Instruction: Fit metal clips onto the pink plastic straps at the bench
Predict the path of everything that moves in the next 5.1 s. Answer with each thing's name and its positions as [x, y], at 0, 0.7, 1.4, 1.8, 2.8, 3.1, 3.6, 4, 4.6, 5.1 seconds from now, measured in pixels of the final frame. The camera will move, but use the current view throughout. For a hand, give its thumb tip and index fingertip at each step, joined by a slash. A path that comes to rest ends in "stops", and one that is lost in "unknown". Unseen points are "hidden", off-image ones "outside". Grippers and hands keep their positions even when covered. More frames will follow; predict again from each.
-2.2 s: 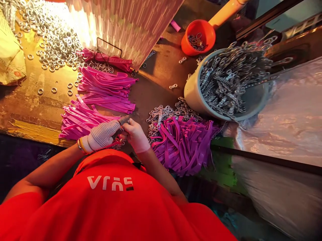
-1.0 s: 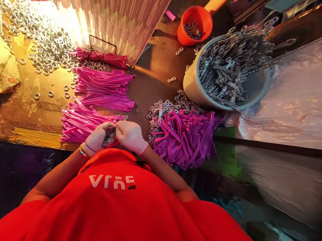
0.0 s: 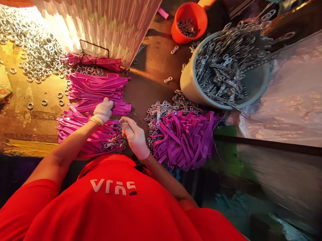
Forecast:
handful of metal rings: hidden hidden hidden hidden [102, 141] [105, 145] [108, 151] [106, 135] [95, 125] [103, 145]
small metal clip: [122, 122] [108, 134] [109, 138] [108, 140] hidden hidden hidden hidden hidden hidden
small metal clip: hidden hidden hidden hidden hidden [138, 115] [114, 140] [122, 118] [119, 123] [116, 130]
pink plastic strap: hidden hidden hidden hidden hidden hidden hidden [110, 115] [111, 132] [115, 144]
thin wire tie: hidden hidden hidden hidden hidden [138, 114] [145, 111] stops
right hand: [124, 124]/[120, 120] [111, 137]/[111, 133] [108, 143]/[110, 132] [107, 145]/[113, 140] unknown

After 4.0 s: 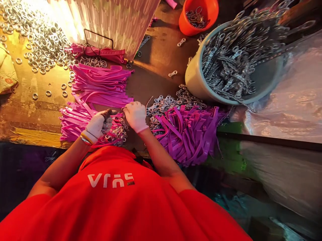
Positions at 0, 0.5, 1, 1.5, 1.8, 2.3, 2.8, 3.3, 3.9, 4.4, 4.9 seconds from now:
handful of metal rings: [107, 125] [96, 116] [103, 133] hidden hidden hidden hidden [105, 128] [100, 138] [92, 136] hidden
small metal clip: [123, 110] [120, 114] [117, 120] [114, 126] [117, 129] [117, 134] [130, 136] hidden hidden hidden hidden
pink plastic strap: [112, 107] [112, 122] [115, 133] [110, 141] [113, 141] [112, 142] [106, 132] hidden hidden hidden hidden
small metal clip: hidden hidden hidden hidden hidden hidden hidden [153, 104] [143, 116] [101, 105] [103, 109]
left hand: [115, 112]/[116, 115] [100, 104]/[106, 100] [116, 120]/[112, 128] [110, 136]/[113, 138] [117, 138]/[116, 140] [120, 139]/[116, 144] [80, 131]/[84, 122] [111, 114]/[119, 118] [108, 125]/[109, 126] [98, 127]/[101, 122] [99, 121]/[99, 118]
right hand: [124, 110]/[124, 111] [122, 141]/[123, 144] [119, 121]/[112, 117] [117, 129]/[116, 128] [121, 129]/[118, 124] [116, 141]/[122, 135] [123, 143]/[129, 140] [153, 107]/[154, 107] [146, 119]/[140, 116] [103, 109]/[100, 106] [104, 112]/[100, 110]

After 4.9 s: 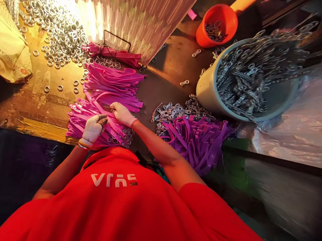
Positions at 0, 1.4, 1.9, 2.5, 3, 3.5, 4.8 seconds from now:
handful of metal rings: hidden [113, 139] [103, 128] [93, 117] [89, 114] [97, 125] hidden
small metal clip: [112, 108] [117, 130] hidden hidden hidden [112, 111] [112, 131]
pink plastic strap: hidden hidden [113, 103] [106, 96] [108, 120] [118, 133] [105, 146]
left hand: [108, 120]/[108, 117] [122, 131]/[115, 135] [111, 108]/[111, 107] [98, 107]/[96, 108] [95, 105]/[100, 100] [107, 111]/[105, 116] [109, 137]/[112, 134]
right hand: [113, 111]/[109, 108] [117, 130]/[121, 134] [121, 107]/[121, 110] [113, 99]/[115, 106] [114, 132]/[119, 141] [114, 116]/[110, 110] [116, 133]/[115, 130]

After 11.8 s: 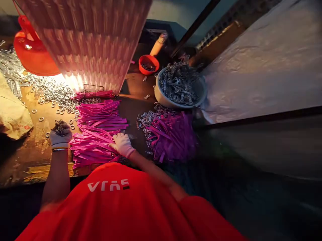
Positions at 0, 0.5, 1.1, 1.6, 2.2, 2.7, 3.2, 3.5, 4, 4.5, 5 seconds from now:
handful of metal rings: [60, 130] [95, 135] [116, 136] [126, 139] [123, 146] [120, 146] [123, 150] [114, 153] [102, 143] [108, 146] [102, 147]
thin wire tie: [138, 119] [138, 119] [154, 118] hidden hidden hidden hidden hidden hidden hidden hidden
small metal clip: hidden hidden hidden [147, 115] [135, 124] [129, 133] [126, 141] [121, 140] [109, 129] [111, 130] [113, 135]
pink plastic strap: hidden hidden hidden hidden hidden hidden hidden hidden [110, 126] [106, 125] [113, 143]
left hand: [58, 123]/[59, 124] [97, 126]/[97, 126] [118, 129]/[120, 126] [128, 131]/[130, 129] [129, 136]/[130, 137] [124, 135]/[128, 135] [128, 145]/[127, 141] [117, 144]/[119, 142] [101, 136]/[105, 131] [110, 136]/[111, 136] [104, 137]/[108, 134]
right hand: [109, 143]/[116, 139] [144, 125]/[143, 125] [156, 122]/[153, 118] [148, 116]/[146, 115] [136, 124]/[133, 122] [131, 133]/[129, 132] [128, 143]/[127, 147] [121, 140]/[124, 146] [108, 135]/[109, 135] [111, 129]/[111, 131] [117, 155]/[118, 159]

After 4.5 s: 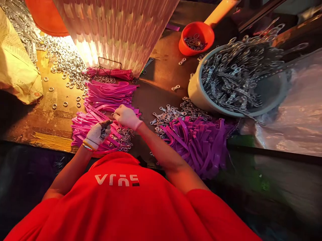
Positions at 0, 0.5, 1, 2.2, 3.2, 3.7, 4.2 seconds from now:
handful of metal rings: [105, 133] [98, 131] [103, 141] hidden [114, 142] [113, 142] [115, 144]
small metal clip: [114, 116] [113, 122] [112, 129] [121, 131] hidden hidden hidden
pink plastic strap: [108, 108] [109, 131] [113, 142] [104, 134] hidden hidden hidden
left hand: [110, 122]/[110, 122] [103, 122]/[107, 119] [112, 130]/[108, 136] [89, 133]/[90, 133] [124, 134]/[125, 128] [122, 132]/[120, 135] [124, 134]/[122, 138]
right hand: [114, 115]/[114, 117] [112, 144]/[112, 149] [115, 132]/[113, 130] [116, 138]/[123, 133] [120, 131]/[116, 126] [124, 129]/[118, 125] [121, 130]/[119, 132]

